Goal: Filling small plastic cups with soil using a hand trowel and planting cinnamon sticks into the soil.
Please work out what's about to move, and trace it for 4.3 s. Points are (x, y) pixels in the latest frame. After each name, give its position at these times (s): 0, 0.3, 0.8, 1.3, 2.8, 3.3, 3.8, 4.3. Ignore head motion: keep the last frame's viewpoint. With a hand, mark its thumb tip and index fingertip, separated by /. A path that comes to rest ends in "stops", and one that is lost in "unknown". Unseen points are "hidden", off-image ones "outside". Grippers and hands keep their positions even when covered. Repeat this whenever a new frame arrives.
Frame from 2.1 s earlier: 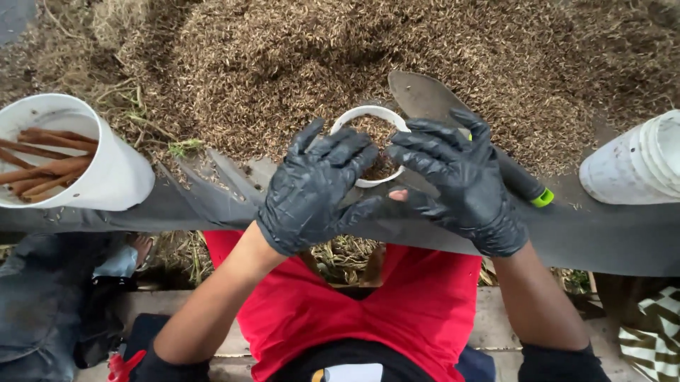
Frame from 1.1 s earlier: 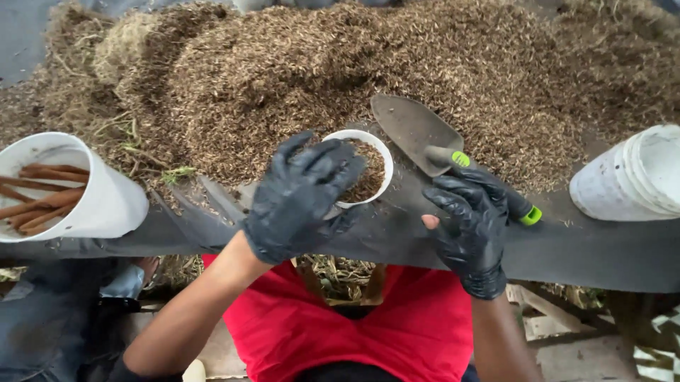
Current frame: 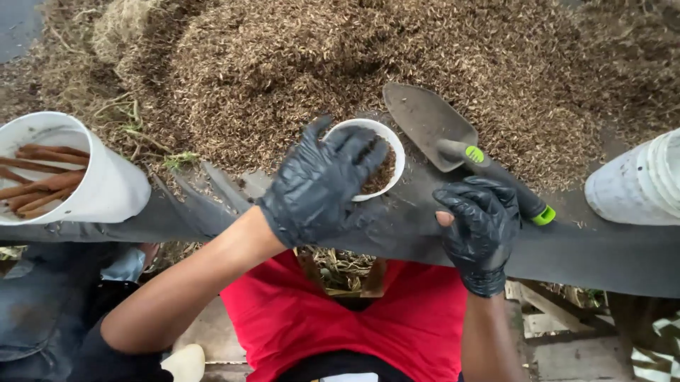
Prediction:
left hand: (380, 212)/(385, 143) (382, 204)/(387, 142) (374, 207)/(371, 158) (364, 216)/(356, 160) (369, 224)/(353, 183) (366, 205)/(348, 183) (365, 197)/(341, 186) (358, 209)/(352, 170)
right hand: (440, 209)/(438, 196) (442, 205)/(438, 198) (440, 192)/(439, 188) (370, 211)/(379, 165) (366, 226)/(370, 180) (362, 227)/(360, 179) (361, 227)/(362, 190) (373, 226)/(380, 193)

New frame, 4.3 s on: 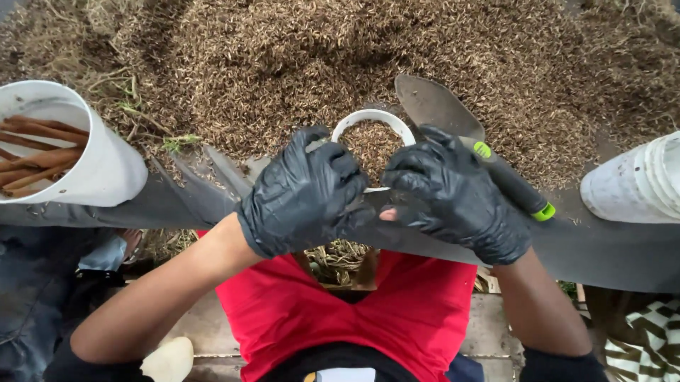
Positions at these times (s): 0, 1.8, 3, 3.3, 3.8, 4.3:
left hand: (374, 197)/(370, 157) (369, 198)/(378, 135) (365, 207)/(377, 148) (370, 211)/(371, 162) (364, 220)/(348, 188) (372, 209)/(361, 166)
right hand: (384, 215)/(392, 182) (391, 214)/(386, 165) (386, 191)/(377, 140) (392, 168)/(373, 135) (387, 216)/(382, 152) (383, 217)/(384, 167)

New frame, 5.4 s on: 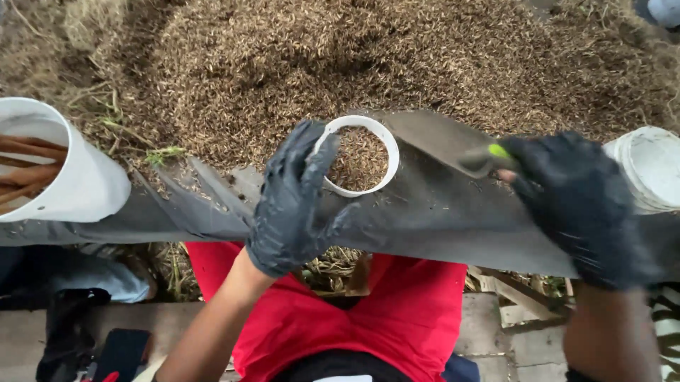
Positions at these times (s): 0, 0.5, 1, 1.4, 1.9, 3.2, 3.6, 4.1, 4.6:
hand trowel with black and green handle: (483, 158) (410, 113) (447, 107) (471, 122) (497, 121) (446, 158) stops
left hand: (359, 197)/(339, 135) (334, 221)/(310, 164) (326, 222)/(304, 176) (339, 204)/(308, 147) (354, 205)/(346, 150) (365, 221)/(359, 162) (364, 224)/(358, 159) (371, 209)/(366, 140) (361, 217)/(357, 153)
right hand: (501, 171)/(507, 144) (422, 129)/(434, 113) (464, 113)/(477, 88) (494, 126)/(496, 92) (512, 139)/(537, 112) (370, 212)/(364, 150) (379, 210)/(375, 159) (369, 202)/(366, 144) (371, 208)/(365, 153)

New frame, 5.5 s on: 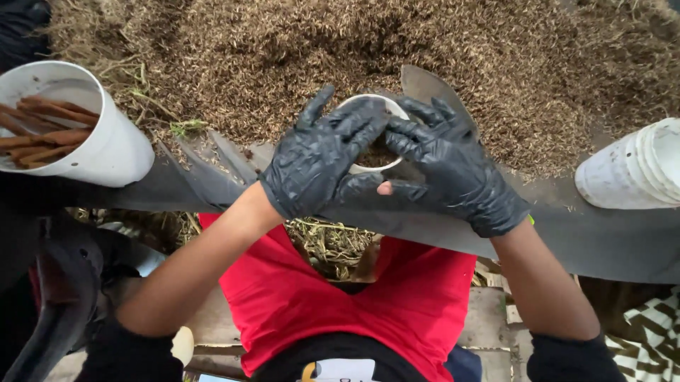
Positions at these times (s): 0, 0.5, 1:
left hand: (375, 176)/(382, 115) (370, 183)/(374, 129) (364, 178)/(366, 149)
right hand: (377, 183)/(377, 125) (388, 190)/(387, 141) (377, 203)/(370, 150)

